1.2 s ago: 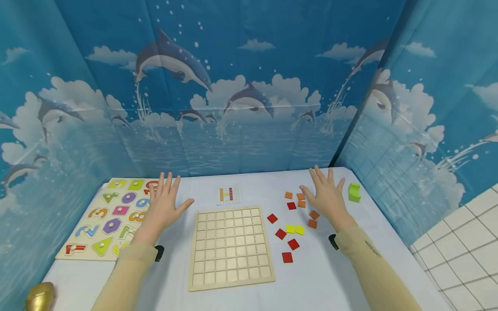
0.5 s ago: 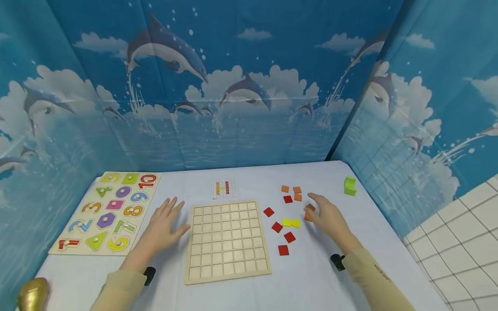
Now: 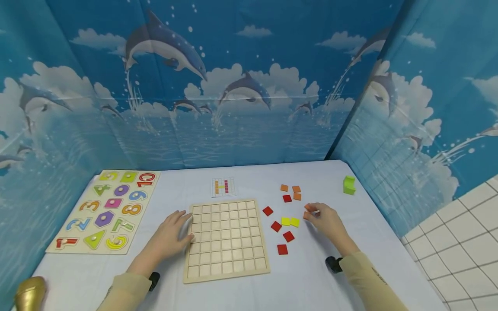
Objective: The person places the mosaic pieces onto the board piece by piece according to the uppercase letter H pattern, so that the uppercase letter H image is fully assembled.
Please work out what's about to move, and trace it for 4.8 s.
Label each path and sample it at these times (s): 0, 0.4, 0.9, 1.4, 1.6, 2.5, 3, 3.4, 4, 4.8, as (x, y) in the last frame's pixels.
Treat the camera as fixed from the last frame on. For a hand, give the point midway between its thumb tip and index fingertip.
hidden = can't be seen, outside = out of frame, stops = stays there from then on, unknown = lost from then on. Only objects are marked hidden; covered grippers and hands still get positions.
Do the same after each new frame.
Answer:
orange square tile: (307, 215) (306, 216) (307, 216) (307, 215) (308, 214) (224, 214) (206, 217) stops
left hand: (199, 224) (198, 232) (198, 235) stops
right hand: (313, 211) (316, 216) (316, 217) (317, 217) (318, 214) (233, 212) (214, 216) (214, 216) (262, 201) (320, 202)

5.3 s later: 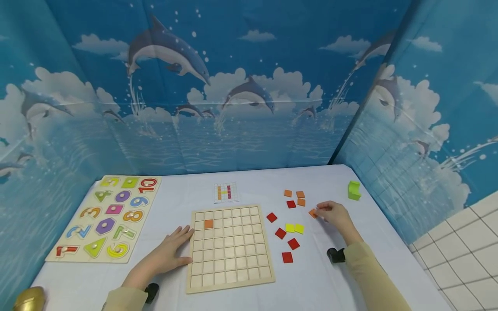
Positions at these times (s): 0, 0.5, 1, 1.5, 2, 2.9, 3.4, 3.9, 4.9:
orange square tile: (314, 213) (313, 212) (313, 213) (300, 210) (239, 223) (209, 232) stops
right hand: (325, 210) (324, 211) (322, 214) (307, 211) (246, 222) (216, 230) (216, 233) (238, 215) (313, 195)

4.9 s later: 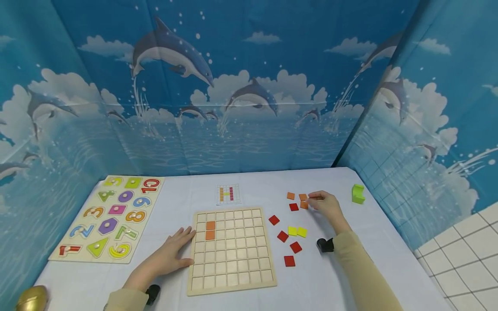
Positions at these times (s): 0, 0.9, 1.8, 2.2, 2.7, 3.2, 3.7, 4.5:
orange square tile: (304, 205) (303, 204) (304, 206) (305, 206) (279, 211) (235, 234) (214, 242) (209, 246)
right hand: (316, 198) (314, 203) (313, 206) (314, 204) (285, 209) (241, 231) (222, 240) (219, 244)

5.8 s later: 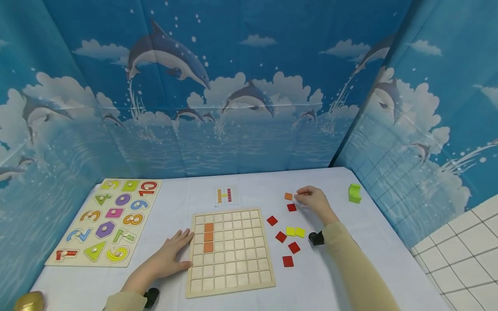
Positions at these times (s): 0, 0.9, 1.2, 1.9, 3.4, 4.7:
orange square tile: (300, 197) (301, 197) (300, 197) (300, 198) (278, 205) (209, 256)
right hand: (304, 194) (311, 192) (309, 193) (308, 196) (287, 204) (217, 253)

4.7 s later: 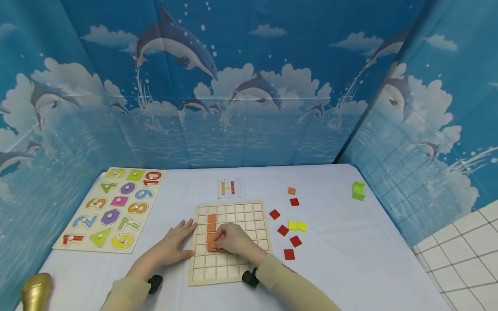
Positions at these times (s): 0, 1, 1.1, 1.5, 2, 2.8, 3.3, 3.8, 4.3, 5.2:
orange square tile: (292, 191) (292, 191) (292, 191) (292, 191) (292, 191) (292, 191) (292, 191) (292, 191) (293, 194) (271, 208)
right hand: (220, 245) (221, 248) (222, 246) (258, 210) (299, 187) (306, 187) (302, 188) (300, 191) (302, 195) (280, 207)

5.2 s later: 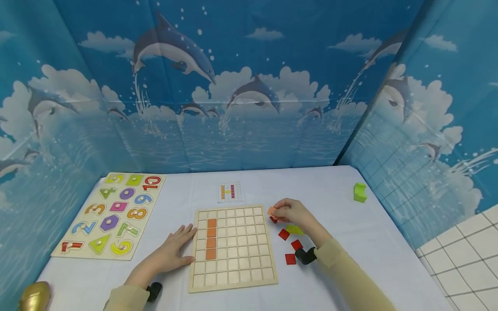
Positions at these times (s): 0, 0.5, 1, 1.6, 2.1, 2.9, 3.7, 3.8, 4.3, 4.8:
orange square tile: (272, 212) (231, 247) (217, 260) (210, 266) stops
right hand: (280, 210) (240, 245) (225, 258) (219, 266) (219, 265) (245, 247) (311, 224) (311, 225) (309, 226) (309, 230)

